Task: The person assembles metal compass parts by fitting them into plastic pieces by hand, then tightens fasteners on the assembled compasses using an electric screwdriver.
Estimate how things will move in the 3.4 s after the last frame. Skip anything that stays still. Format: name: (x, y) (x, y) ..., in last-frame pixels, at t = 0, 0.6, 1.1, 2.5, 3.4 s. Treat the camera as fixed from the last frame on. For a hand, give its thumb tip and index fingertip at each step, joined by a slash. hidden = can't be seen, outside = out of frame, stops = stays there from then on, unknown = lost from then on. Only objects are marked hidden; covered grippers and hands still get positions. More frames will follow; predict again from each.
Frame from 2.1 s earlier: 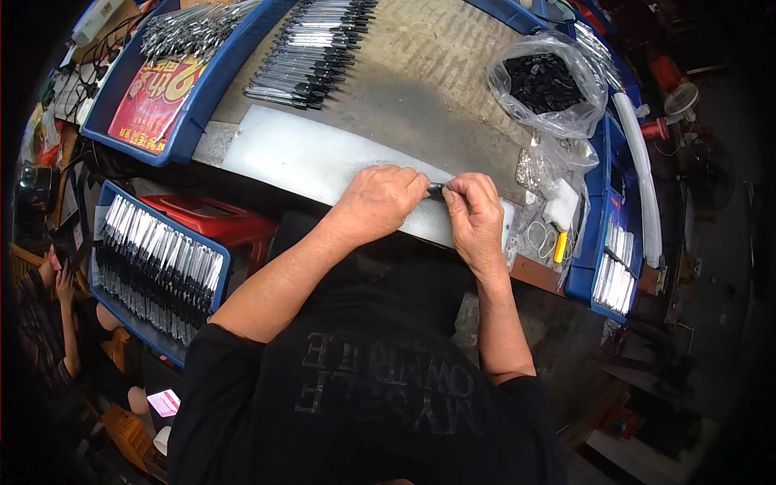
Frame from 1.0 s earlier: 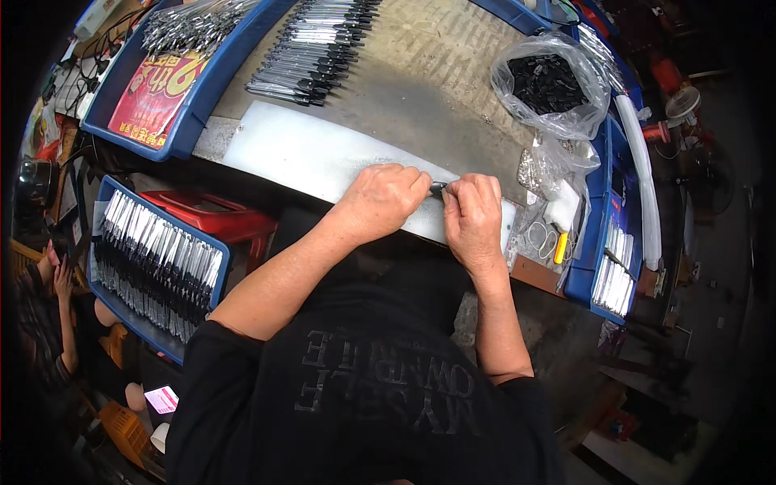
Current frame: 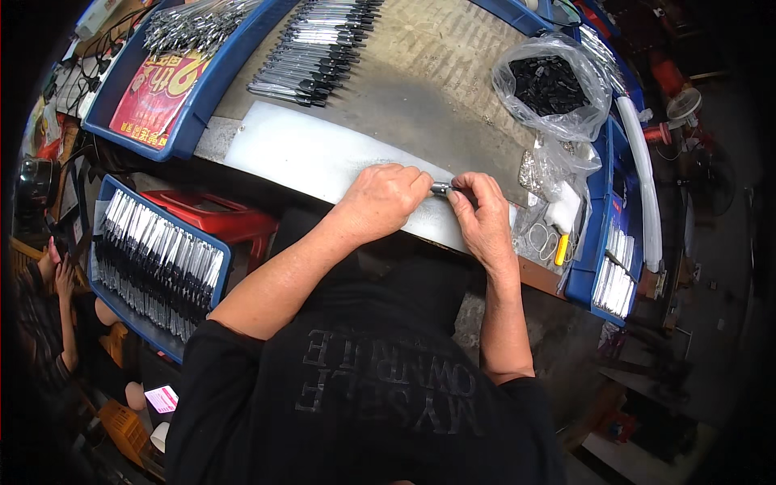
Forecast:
metal compass with black plastic head: (434, 188) (432, 188) (432, 188) (395, 109) (396, 106)
left hand: (424, 194)/(419, 185) (421, 192)/(420, 186) (421, 193)/(418, 185) (389, 113)/(389, 106) (391, 116)/(398, 100)
right hand: (453, 194)/(460, 184) (444, 190)/(449, 185) (450, 187)/(450, 182) (445, 189)/(447, 186) (444, 189)/(445, 187)

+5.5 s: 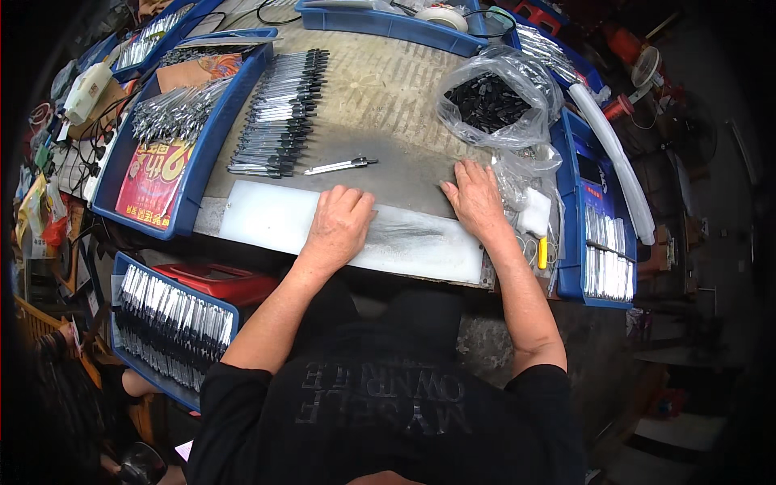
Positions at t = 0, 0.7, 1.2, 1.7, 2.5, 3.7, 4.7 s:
right hand: (445, 184)/(459, 164) (449, 184)/(460, 163) (443, 187)/(455, 166) (446, 185)/(458, 166) (481, 185)/(485, 175) (503, 188)/(497, 178) (502, 184)/(500, 180)

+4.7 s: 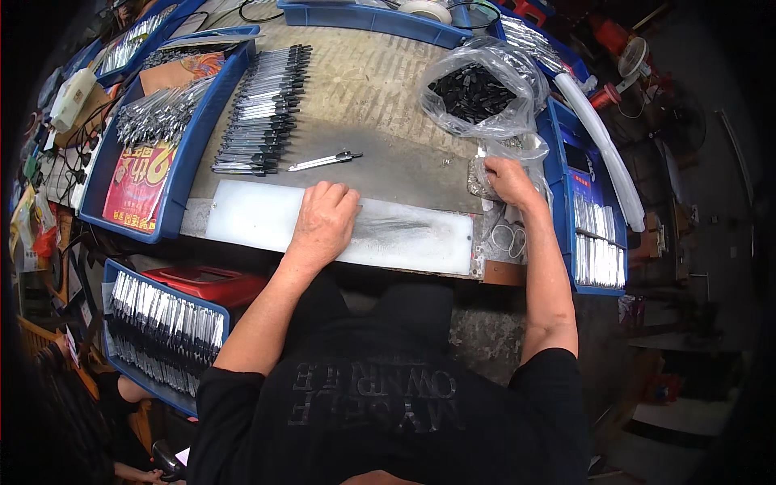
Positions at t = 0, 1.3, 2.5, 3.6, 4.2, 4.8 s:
pinch of small metal screws: hidden (492, 169) (395, 111) stops
right hand: (489, 174)/(487, 170) (494, 170)/(496, 169) (396, 108)/(397, 106) (407, 109)/(400, 102) (405, 137)/(398, 122) (409, 139)/(410, 119)

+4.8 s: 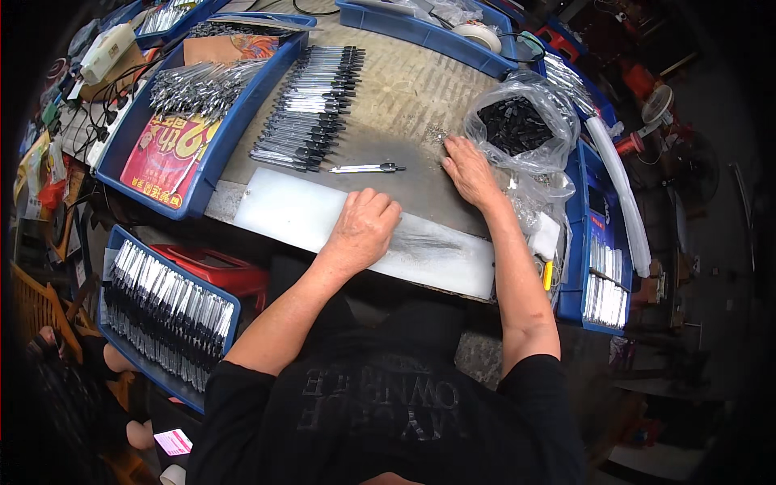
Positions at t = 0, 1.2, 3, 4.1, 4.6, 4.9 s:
right hand: (445, 160)/(449, 140) (445, 207)/(450, 178) (447, 187)/(456, 166) unknown

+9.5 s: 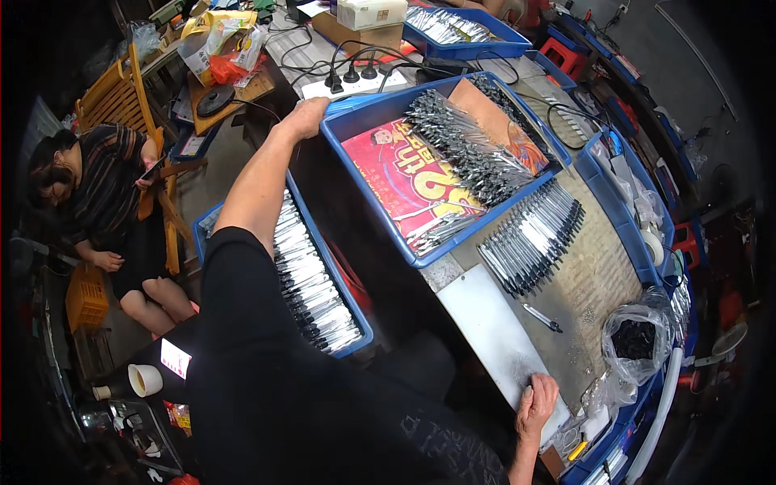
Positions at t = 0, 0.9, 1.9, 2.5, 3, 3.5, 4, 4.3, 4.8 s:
blue electric screwdriver: (348, 103) (299, 128) (519, 426) (570, 479) outside (571, 483) (599, 458) (613, 433) (617, 410)
left hand: (325, 115)/(327, 107) (285, 180)/(296, 167) (472, 435)/(495, 412) (532, 473)/(556, 449) (538, 481)/(561, 463) (541, 473)/(563, 447) (538, 315)/(547, 311) (533, 313)/(537, 308) (533, 313)/(538, 307)
right hand: (528, 386)/(534, 377) (530, 385)/(535, 375) (482, 466)/(528, 414) outside/(602, 467) outside/(595, 484) outside/(598, 470) (613, 463)/(625, 450) (628, 432)/(636, 421) (632, 405)/(634, 395)

